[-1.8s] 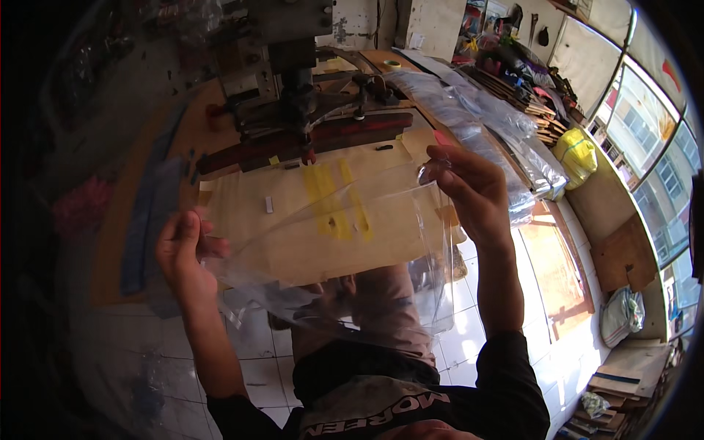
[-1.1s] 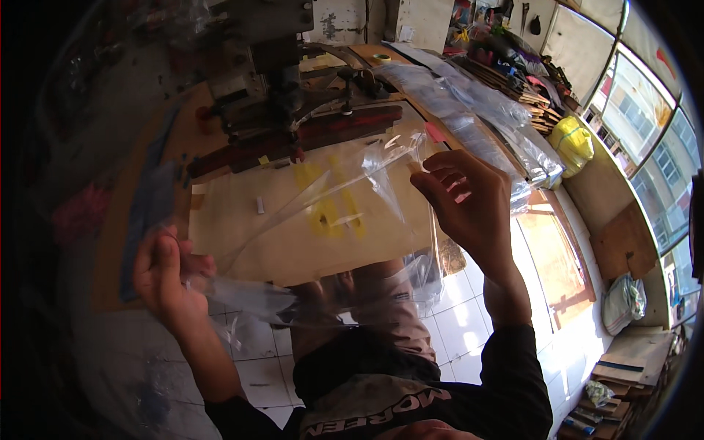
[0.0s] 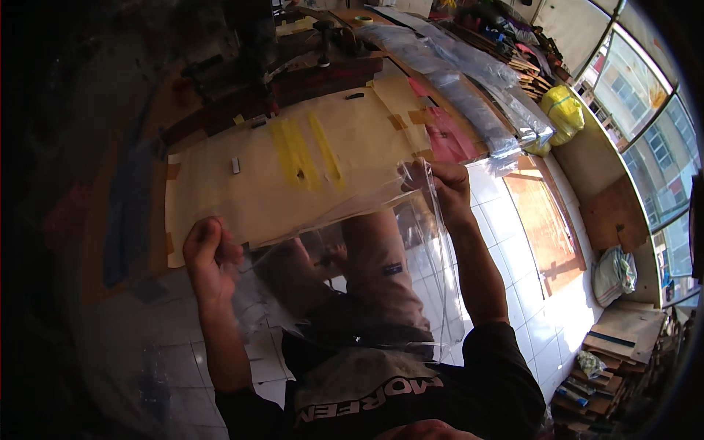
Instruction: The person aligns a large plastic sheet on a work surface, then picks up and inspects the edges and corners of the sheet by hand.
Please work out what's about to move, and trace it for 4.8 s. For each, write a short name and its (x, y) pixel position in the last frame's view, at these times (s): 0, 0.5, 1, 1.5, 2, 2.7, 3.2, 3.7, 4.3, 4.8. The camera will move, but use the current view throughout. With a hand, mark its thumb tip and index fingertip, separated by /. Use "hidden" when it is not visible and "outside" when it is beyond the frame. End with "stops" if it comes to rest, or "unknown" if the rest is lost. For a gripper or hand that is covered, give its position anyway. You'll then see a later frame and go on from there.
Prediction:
clear plastic bag: (352, 267) (351, 256) (348, 249) (347, 252) (333, 243) (326, 243) (317, 248) (330, 247) (328, 242) (327, 242)
left hand: (208, 217)/(217, 219) (220, 209)/(229, 212) (220, 209)/(228, 212) (220, 214)/(228, 218) (225, 199)/(233, 201) (217, 198)/(227, 201) (209, 200)/(218, 203) (218, 201)/(226, 208) (220, 211)/(228, 217) (219, 212)/(227, 218)
right hand: (429, 184)/(412, 166) (447, 165)/(419, 160) (415, 163)/(408, 165) (421, 162)/(415, 170) (437, 149)/(427, 165) (423, 146)/(414, 149) (407, 159)/(399, 150) (402, 163)/(399, 158) (413, 152)/(405, 163) (420, 150)/(410, 159)

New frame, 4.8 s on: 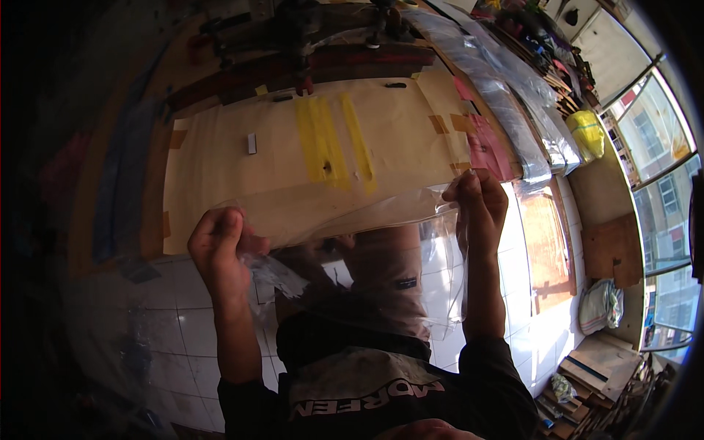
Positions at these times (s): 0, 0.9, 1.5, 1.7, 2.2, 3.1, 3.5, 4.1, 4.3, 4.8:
clear plastic bag: (356, 261) (346, 265) (338, 231) (368, 225) (373, 185) (369, 180) (367, 181) (364, 170) stops
left hand: (229, 207)/(238, 213) (228, 213)/(242, 209) (175, 138)/(189, 143) (238, 133)/(243, 143) (270, 120)/(272, 133) (269, 124)/(271, 121) (273, 122)/(268, 123) (270, 123)/(271, 128) (268, 127)/(271, 132) (269, 125)/(274, 124)
right hand: (472, 173)/(458, 179) (489, 169)/(479, 177) (482, 98)/(472, 107) (438, 106)/(434, 116) (410, 101)/(410, 107) (405, 101)/(411, 101) (412, 104)/(412, 102) (412, 103)/(411, 102) stops

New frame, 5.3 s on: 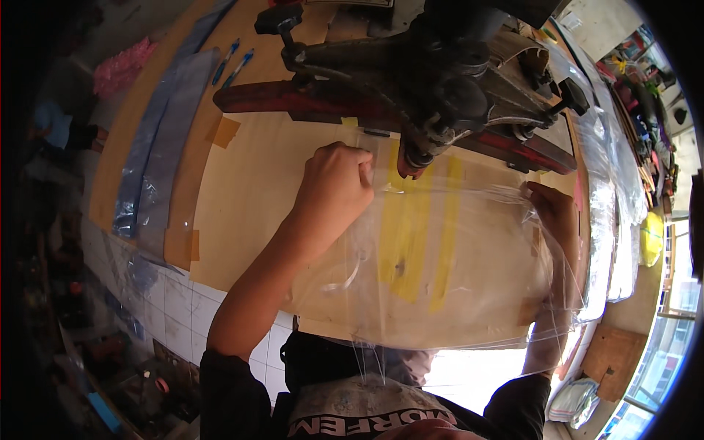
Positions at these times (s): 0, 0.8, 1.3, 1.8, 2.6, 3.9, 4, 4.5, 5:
left hand: (355, 164)/(364, 161) (358, 159)/(364, 157) (357, 158)/(360, 158) (357, 161)/(362, 161) (353, 157)/(361, 154) (354, 156)/(361, 147) (354, 157)/(362, 147) (356, 156)/(363, 152) (355, 158)/(359, 160)

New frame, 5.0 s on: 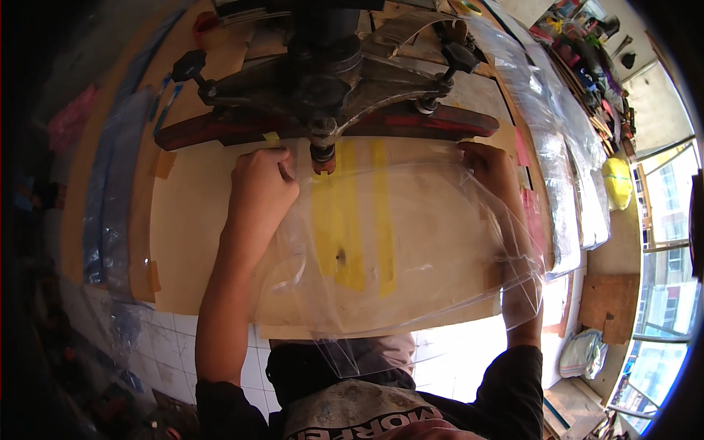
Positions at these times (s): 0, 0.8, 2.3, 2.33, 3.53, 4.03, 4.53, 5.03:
clear plastic bag: (396, 242) (398, 240) (395, 227) stops
left hand: (281, 162)/(285, 164) (283, 179)/(284, 164) (135, 255)/(138, 240) (135, 256)/(137, 240) (134, 255)/(141, 242) (134, 257)/(141, 244) (131, 263)/(138, 246) (129, 262)/(136, 245)
right hand: (471, 153)/(463, 143) (477, 152)/(470, 143) (569, 240)/(573, 223) (569, 241)/(574, 223) unknown

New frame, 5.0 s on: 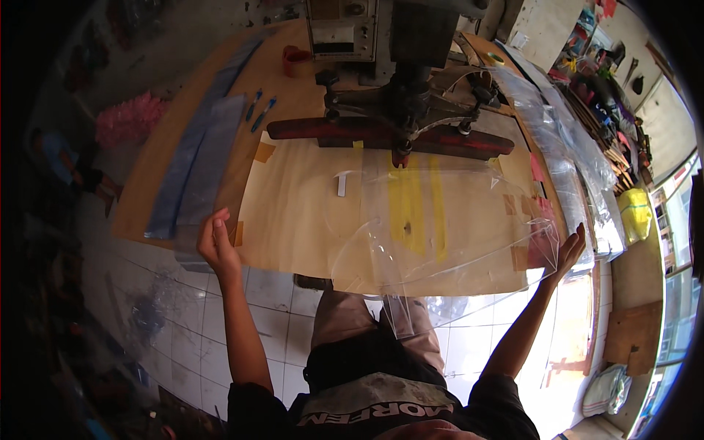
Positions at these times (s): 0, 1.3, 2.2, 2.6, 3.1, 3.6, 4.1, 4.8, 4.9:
clear plastic bag: (442, 229) (442, 229) (442, 229) (439, 229) (441, 231) (453, 273) (448, 293) (464, 277) (458, 278)
left hand: (217, 216)/(224, 207) (216, 215)/(225, 208) (264, 202)/(265, 186) (356, 171)/(345, 160) (371, 170)/(355, 164) (388, 209)/(384, 185) (334, 204)/(328, 187) (378, 275)/(379, 266) (419, 259)/(422, 250)
right hand: (577, 232)/(582, 221) (577, 231)/(582, 222) (578, 203)/(569, 193) (506, 161)/(498, 178) (496, 162)/(501, 175) (559, 259)/(560, 248) (569, 284)/(571, 246) (574, 258)/(588, 223) (585, 246)/(612, 225)

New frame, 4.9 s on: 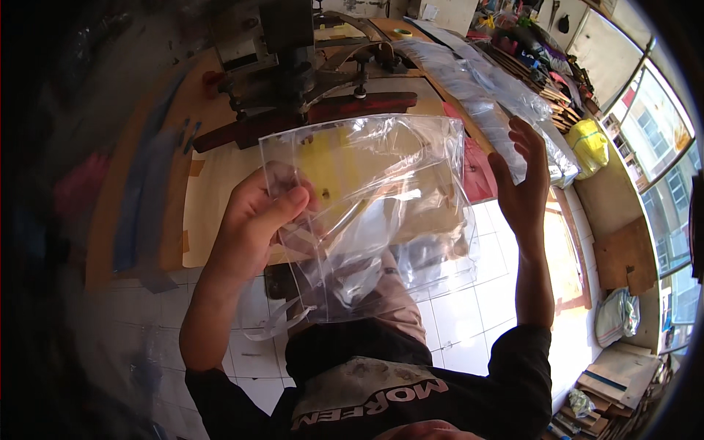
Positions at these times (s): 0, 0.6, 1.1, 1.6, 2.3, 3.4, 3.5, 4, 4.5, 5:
clear plastic bag: (368, 214) (496, 229) (531, 285) (541, 300) (504, 299) (431, 227) (414, 231) (403, 294) (388, 300) (392, 329)
left hand: (299, 190)/(308, 187) (525, 185)/(515, 131) (597, 192)/(550, 148) (602, 298)/(626, 248) (642, 244)/(631, 180) (409, 282)/(418, 278) (418, 282)/(439, 277) (379, 291)/(389, 255) (413, 244)/(432, 199) (432, 287)/(441, 230)
right hand: (497, 148)/(518, 118) (533, 211)/(529, 159) (630, 212)/(594, 189) (645, 244)/(626, 239) (645, 234)/(628, 222) (595, 272)/(582, 188) (433, 327)/(440, 268) (464, 267)/(470, 264) (492, 280)/(492, 269) (450, 303)/(465, 286)

